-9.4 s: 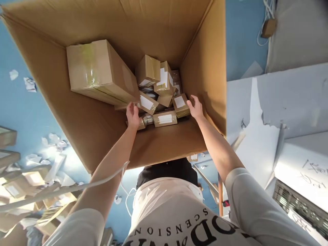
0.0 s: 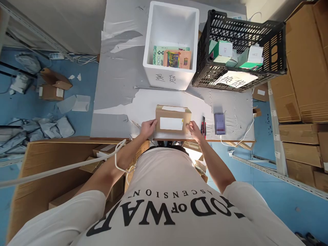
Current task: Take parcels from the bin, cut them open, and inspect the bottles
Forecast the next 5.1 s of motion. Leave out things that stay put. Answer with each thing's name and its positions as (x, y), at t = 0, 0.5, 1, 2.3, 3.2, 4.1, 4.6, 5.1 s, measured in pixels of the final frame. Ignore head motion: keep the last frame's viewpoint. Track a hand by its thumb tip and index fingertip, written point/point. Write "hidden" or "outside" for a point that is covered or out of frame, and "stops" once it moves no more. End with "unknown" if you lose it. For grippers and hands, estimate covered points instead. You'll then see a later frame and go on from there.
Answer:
red and black utility knife: (203, 127) (203, 127) (203, 127) (167, 118) (205, 122) (199, 126) (199, 132) (200, 138)
left hand: (156, 121)/(157, 124) (154, 122)/(157, 124) (158, 126)/(158, 126) (164, 130)/(171, 127) (164, 129)/(171, 127) (174, 129)/(173, 111) stops

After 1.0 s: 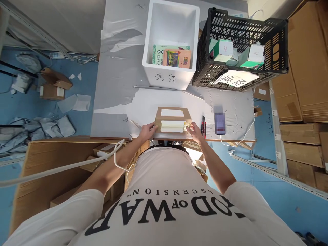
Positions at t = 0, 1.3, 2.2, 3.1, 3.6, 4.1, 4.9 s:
red and black utility knife: (203, 127) (167, 118) (204, 122) (199, 126) (199, 133) (199, 138) (194, 111)
left hand: (158, 126)/(158, 126) (164, 130)/(170, 127) (164, 129)/(171, 127) (173, 130)/(172, 111) (173, 130)/(172, 111) (174, 130)/(173, 111) (159, 123)/(159, 120)
right hand: (186, 128)/(187, 126) (174, 122)/(164, 116) (213, 128)/(203, 121) (199, 133)/(198, 123) (199, 140)/(197, 130) (200, 144)/(200, 135) (194, 109)/(193, 111)

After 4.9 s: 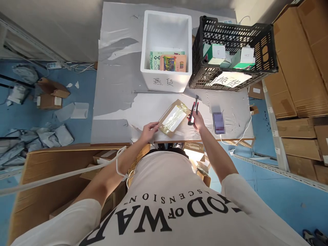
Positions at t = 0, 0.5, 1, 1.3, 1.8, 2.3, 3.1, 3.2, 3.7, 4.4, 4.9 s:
red and black utility knife: (193, 111) (183, 104) (186, 133) (189, 131) (189, 108) (194, 124) (194, 128) (194, 129) (198, 122) (197, 127) (197, 127)
left hand: (160, 126)/(159, 123) (162, 134)/(161, 132) (166, 104)/(166, 98) (166, 104)/(166, 104) (156, 122)/(154, 121) (171, 132)/(171, 109) (172, 128)/(170, 109) (172, 128)/(170, 109) (170, 129)/(171, 119) (166, 127)/(170, 124) (162, 130)/(161, 114)
right hand: (193, 110)/(192, 112) (183, 103)/(184, 105) (185, 137)/(184, 136) (188, 132)/(186, 133) (189, 108)/(189, 110) (193, 131)/(195, 122) unknown

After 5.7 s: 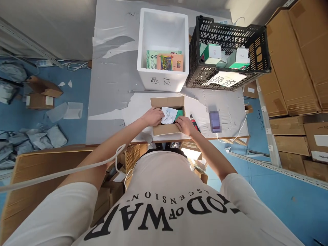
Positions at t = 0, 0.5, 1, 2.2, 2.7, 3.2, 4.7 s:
crumpled white paper note: (169, 115) (169, 116) (168, 115) (166, 113) (163, 110) (163, 108) hidden
green and white product box: (178, 114) (178, 114) (178, 114) (169, 114) hidden hidden (167, 115)
left hand: (161, 120)/(163, 120) (162, 126)/(161, 123) (161, 129)/(154, 112) (161, 119)/(164, 117) (160, 116)/(160, 117) (157, 116)/(160, 116) unknown
right hand: (176, 123)/(176, 124) (175, 123)/(176, 125) (177, 123)/(179, 113) (173, 112)/(172, 110) unknown

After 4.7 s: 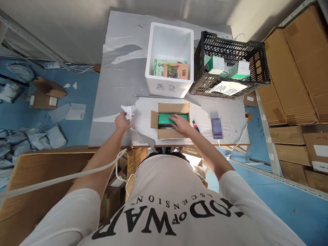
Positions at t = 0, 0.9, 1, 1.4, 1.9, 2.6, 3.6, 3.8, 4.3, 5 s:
small taped cardboard parcel with white label: (173, 122) (173, 120) (173, 120) (173, 121) (181, 122) (185, 126) (182, 122) (181, 121) (165, 102) (163, 104)
green and white product box: (172, 120) (175, 120) (175, 120) (175, 122) (181, 123) (185, 126) (186, 127) (196, 124) (199, 112) (179, 129)
right hand: (172, 124)/(169, 118) (163, 123)/(160, 120) (163, 124)/(160, 121) (163, 128)/(160, 122) (170, 128)/(165, 120) (174, 131)/(169, 123) (186, 135)/(186, 128) (192, 132)/(198, 123) (195, 122)/(206, 114) (179, 137)/(181, 125)

